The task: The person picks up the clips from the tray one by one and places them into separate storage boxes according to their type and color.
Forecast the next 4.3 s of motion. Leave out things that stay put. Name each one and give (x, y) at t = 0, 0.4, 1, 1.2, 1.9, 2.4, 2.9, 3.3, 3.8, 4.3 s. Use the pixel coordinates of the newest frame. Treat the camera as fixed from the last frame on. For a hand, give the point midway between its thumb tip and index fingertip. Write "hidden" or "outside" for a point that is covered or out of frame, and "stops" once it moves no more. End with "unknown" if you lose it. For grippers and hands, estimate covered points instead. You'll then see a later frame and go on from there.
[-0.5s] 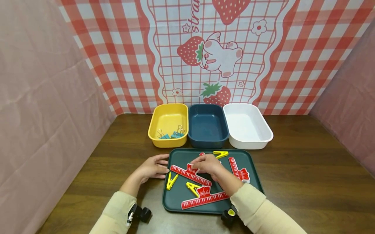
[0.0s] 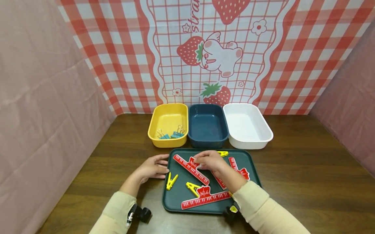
red piano-key music clip: (192, 169) (193, 164) (196, 158) (196, 155) (197, 147) (197, 140) (199, 133) (203, 130) (204, 126) (204, 123)
right hand: (197, 159) (201, 155) (204, 150) (204, 148) (205, 141) (206, 134) (209, 129) (213, 127) (215, 123) (215, 121)

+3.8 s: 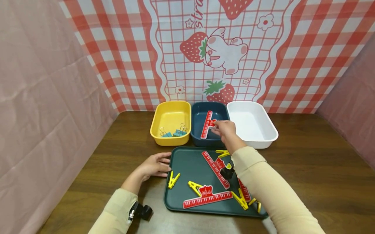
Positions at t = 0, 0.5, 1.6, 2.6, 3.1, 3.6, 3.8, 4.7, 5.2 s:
red piano-key music clip: (216, 169) (216, 169) (216, 169) (216, 169) (216, 169) (216, 169) (216, 169) (215, 171) (210, 173)
right hand: (218, 122) (218, 120) (221, 119) (223, 125) (224, 134) (225, 143) (227, 145) (224, 163) (223, 163)

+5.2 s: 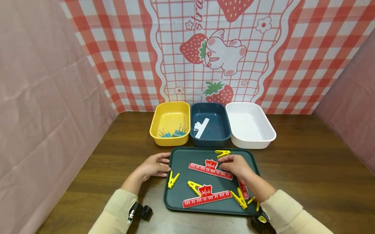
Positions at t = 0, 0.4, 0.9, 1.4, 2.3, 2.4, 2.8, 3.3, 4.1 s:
red piano-key music clip: (211, 170) (210, 170) (212, 170) (212, 164) (211, 153) (212, 153) (213, 146) (214, 138) (213, 128)
right hand: (222, 163) (217, 164) (219, 162) (220, 157) (221, 148) (222, 147) (223, 141) (224, 134) (222, 123)

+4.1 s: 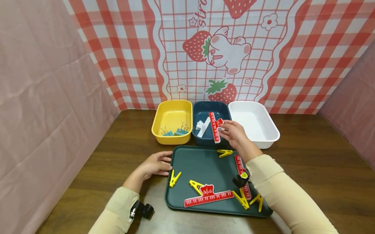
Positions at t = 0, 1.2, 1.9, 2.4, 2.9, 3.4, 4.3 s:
right hand: (225, 122) (231, 119) (236, 127) (239, 135) (245, 142) (250, 149) (247, 175)

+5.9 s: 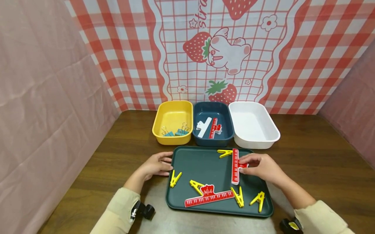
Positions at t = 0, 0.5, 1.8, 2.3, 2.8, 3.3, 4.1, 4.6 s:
red piano-key music clip: (237, 166) (233, 158) (220, 134) (218, 130) (216, 127) (215, 130) (210, 129) (210, 129)
right hand: (241, 165) (239, 157) (225, 135) (223, 131) (220, 129) (220, 128) (222, 127) (222, 130)

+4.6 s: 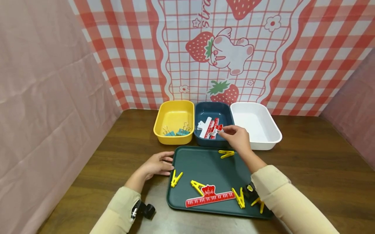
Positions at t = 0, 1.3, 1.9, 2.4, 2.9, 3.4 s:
right hand: (224, 130) (219, 151) (214, 167) (213, 186) (214, 189) (215, 184)

